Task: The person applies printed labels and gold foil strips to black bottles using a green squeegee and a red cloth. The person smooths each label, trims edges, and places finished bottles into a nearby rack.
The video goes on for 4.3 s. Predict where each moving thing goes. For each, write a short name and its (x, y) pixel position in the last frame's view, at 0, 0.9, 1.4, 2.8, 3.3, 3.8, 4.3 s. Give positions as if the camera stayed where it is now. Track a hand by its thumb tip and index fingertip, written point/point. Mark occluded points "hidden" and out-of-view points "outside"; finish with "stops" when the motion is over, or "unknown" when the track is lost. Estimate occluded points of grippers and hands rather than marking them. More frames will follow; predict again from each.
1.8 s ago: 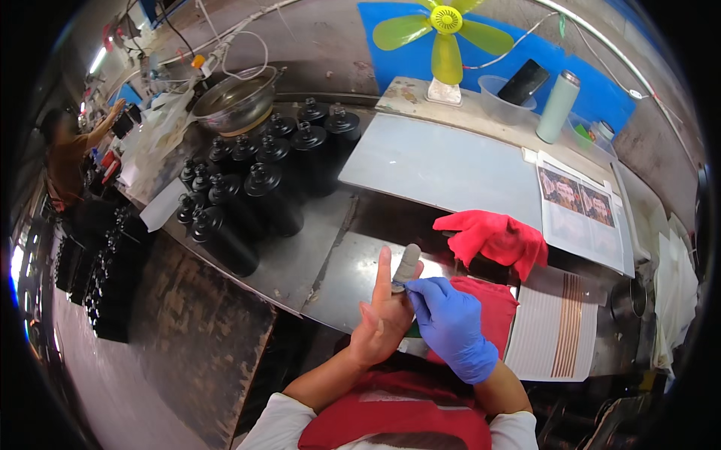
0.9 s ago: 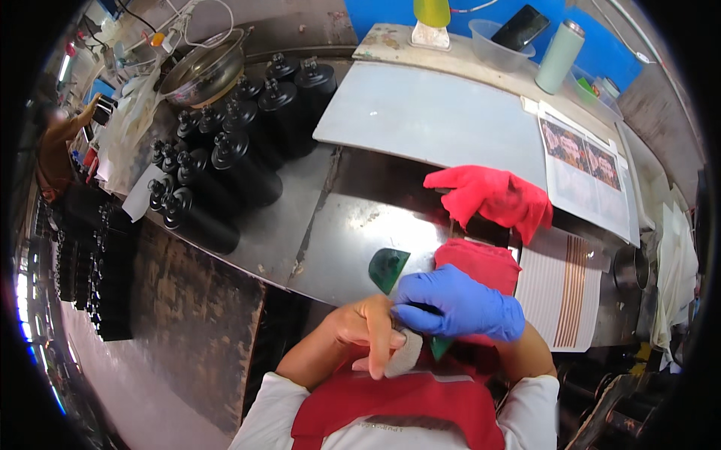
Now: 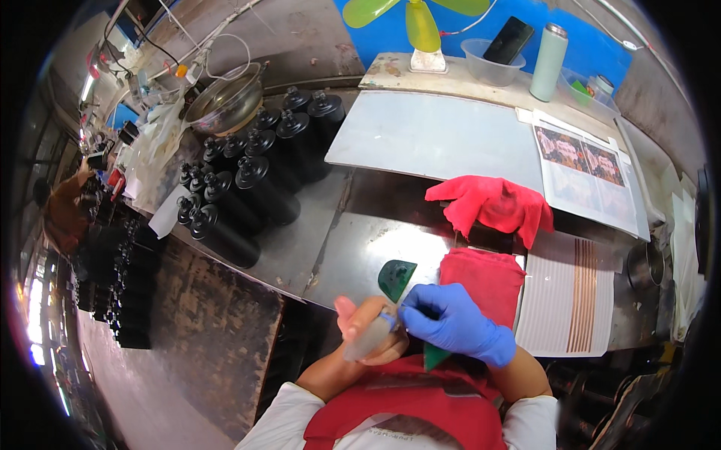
black bottle: (225, 236) (225, 236) (225, 236) (486, 264) (486, 267) (493, 265) (494, 264)
black and gold printed label: (603, 164) (603, 164) (603, 164) (603, 164) (600, 172) (622, 168) (578, 263)
green squeegee: (435, 355) (427, 328) (418, 315) (583, 285) (620, 207) (629, 214) (596, 323)
left hand: (336, 300)/(342, 337) (316, 262)/(384, 216) (355, 257)/(376, 231) (493, 292)/(467, 233) (494, 297)/(465, 237) (502, 275)/(482, 226) (494, 281)/(466, 229)
right hand: (404, 310)/(405, 313) (411, 291)/(415, 274) (390, 279)/(387, 266) (578, 241)/(581, 224) (616, 181)/(620, 189) (635, 170)/(636, 164) (593, 277)/(589, 251)

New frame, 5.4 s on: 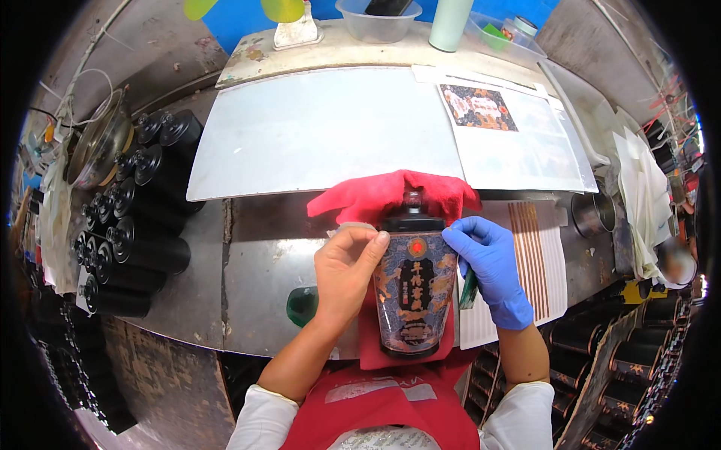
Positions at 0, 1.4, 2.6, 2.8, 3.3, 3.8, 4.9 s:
black and gold printed label: (413, 290) (410, 281) (410, 279) (408, 282) (412, 286) (417, 286) (413, 275)
green squeegee: (467, 289) (460, 353) (455, 274) (456, 285) (453, 286) (471, 282) (457, 346)
left hand: (384, 240)/(381, 238) (404, 286)/(396, 232) (410, 242)/(380, 217) (414, 246)/(382, 218) (432, 271)/(384, 218) (439, 279)/(384, 221) (402, 293)/(384, 237)
right hand: (446, 234)/(446, 234) (438, 312)/(438, 313) (437, 222)/(438, 213) (437, 232)/(437, 215) (429, 239)/(435, 218) (428, 233)/(440, 220) (433, 311)/(435, 264)

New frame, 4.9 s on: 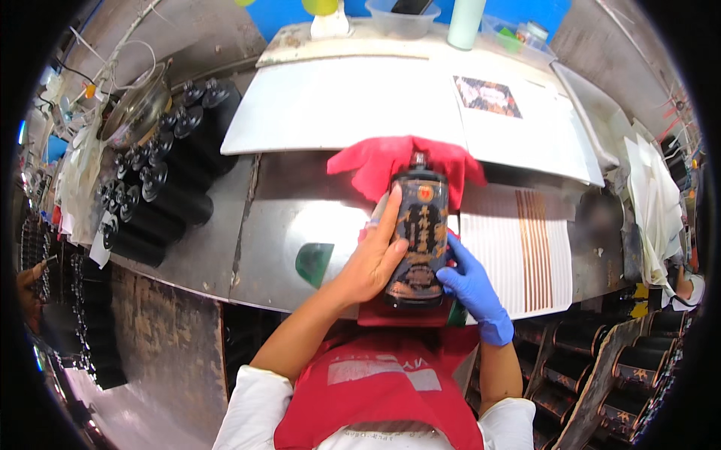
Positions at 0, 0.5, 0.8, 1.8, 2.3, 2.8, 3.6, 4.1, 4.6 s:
green squeegee: (456, 313) (465, 272) (453, 268) hidden hidden hidden hidden hidden (467, 240)
left hand: (405, 243)/(393, 191) (422, 225)/(398, 171) (405, 209)/(371, 162) (398, 223)/(389, 193) (404, 224)/(390, 191) (399, 197)/(389, 190) (408, 211)/(397, 200) (426, 224)/(395, 178) (424, 224)/(394, 177)
right hand: (434, 272)/(441, 231) (483, 225)/(476, 219) (467, 222)/(461, 221) (426, 245)/(456, 195) (426, 246)/(455, 198) (425, 247)/(454, 198) (428, 196)/(422, 184) (430, 176)/(436, 161) (423, 190)/(430, 176)

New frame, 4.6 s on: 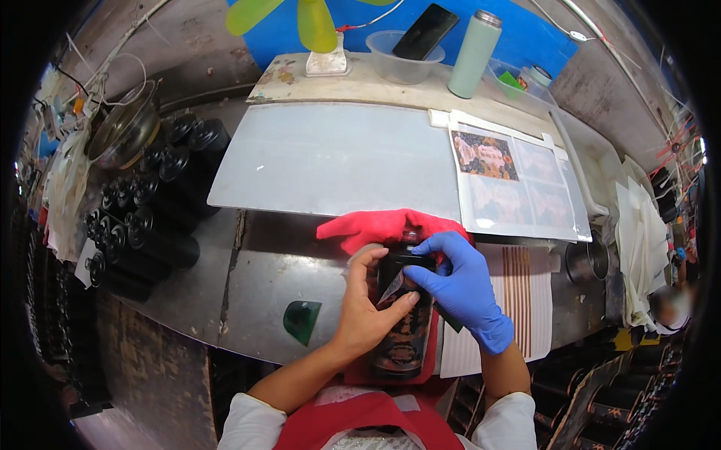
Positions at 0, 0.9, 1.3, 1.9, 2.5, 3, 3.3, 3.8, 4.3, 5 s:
black bottle: (403, 310) (404, 309) (403, 313) (398, 305) (407, 306) (406, 293) (400, 292) (410, 315) (410, 315) (403, 316)
black and gold printed label: (404, 321) (404, 315) (403, 317) (398, 309) (409, 309) (412, 297) (406, 295) (417, 319) (410, 320) (403, 322)
green squeegee: (452, 318) (445, 330) hidden hidden hidden hidden hidden hidden (483, 346) (386, 393)
left hand: (411, 298)/(384, 251) (376, 267)/(374, 247) (376, 289)/(366, 251) (390, 313)/(373, 265) (393, 325)/(380, 278) (396, 321)/(382, 275) (389, 328)/(377, 279) (389, 334)/(379, 286) (410, 349)/(376, 287) (311, 327)/(297, 304)
right hand: (413, 269)/(421, 253) (443, 275)/(442, 261) (427, 321)/(455, 272) (423, 326)/(436, 284) (461, 296)/(442, 288) (487, 266)/(468, 263) (479, 273)/(471, 261) (498, 267)/(497, 251) (474, 350)/(486, 326) (408, 390)/(399, 392)

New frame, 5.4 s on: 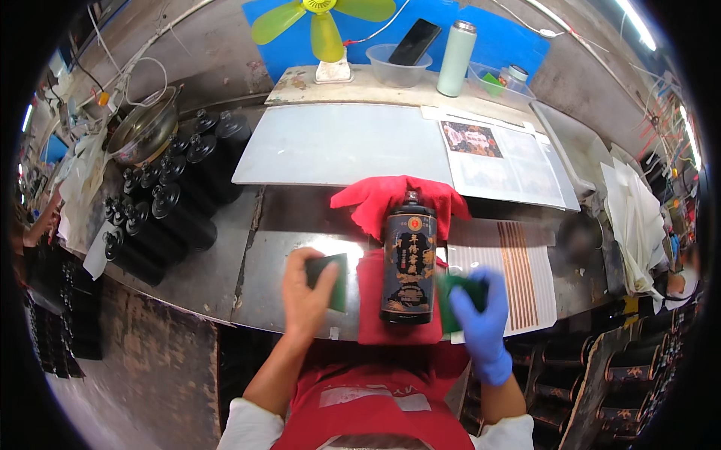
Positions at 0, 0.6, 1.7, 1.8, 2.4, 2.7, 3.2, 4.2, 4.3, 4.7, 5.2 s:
black and gold printed label: (409, 265) (409, 265) (409, 265) (409, 265) (409, 265) (414, 265) (388, 263) (412, 256) (412, 257) (419, 253) (420, 251)
green squeegee: (457, 299) (446, 269) (442, 291) (442, 289) (408, 330) (430, 275) (428, 185) (406, 251) (388, 330) (405, 311) (397, 318)
dark green rounded squeegee: (329, 281) (374, 248) (368, 288) (368, 287) (317, 292) stops
left hand: (334, 269)/(323, 258) (369, 232)/(361, 229) (375, 272)/(365, 265) (370, 273)/(360, 266) (321, 286)/(307, 267) (399, 330)/(380, 269) (387, 317)/(370, 266) (390, 310)/(370, 259) (387, 310)/(367, 260) (396, 311)/(376, 259) (407, 310)/(379, 256)
right hand: (447, 292)/(460, 279) (447, 252)/(447, 241) (445, 278)/(451, 264) (444, 277)/(447, 265) (419, 340)/(421, 342) (431, 301)/(444, 290) (422, 200)/(422, 186) (427, 270)/(419, 262) (410, 323)/(397, 315) (432, 299)/(428, 296) (402, 317)/(399, 310)

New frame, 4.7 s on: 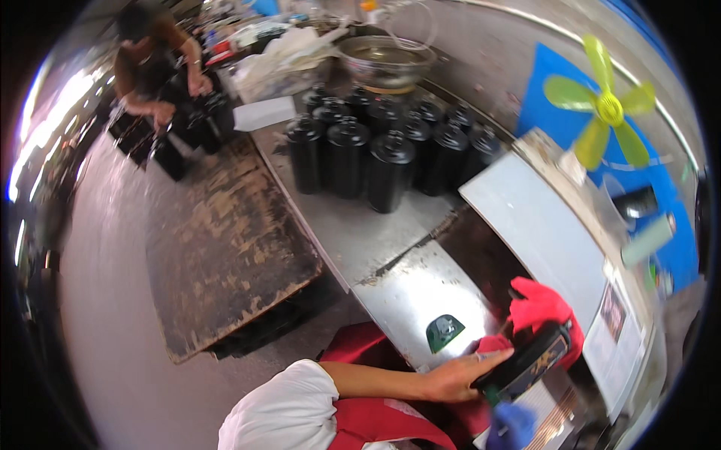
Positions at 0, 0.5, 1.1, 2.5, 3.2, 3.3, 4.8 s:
black and gold printed label: (539, 367) (537, 364) (529, 365) (523, 364) (529, 370) (529, 368) (542, 358)
green squeegee: (492, 397) (483, 398) (497, 445) outside hidden hidden hidden
left hand: (479, 390)/(508, 345) (485, 394)/(508, 343) (479, 394)/(509, 349) (475, 393)/(503, 348) (480, 399)/(508, 357) (482, 399)/(511, 355) (276, 319)/(283, 324)
right hand: (515, 403)/(517, 400) (484, 399)/(492, 395) (513, 446)/(516, 439) outside outside outside (594, 374)/(587, 378)

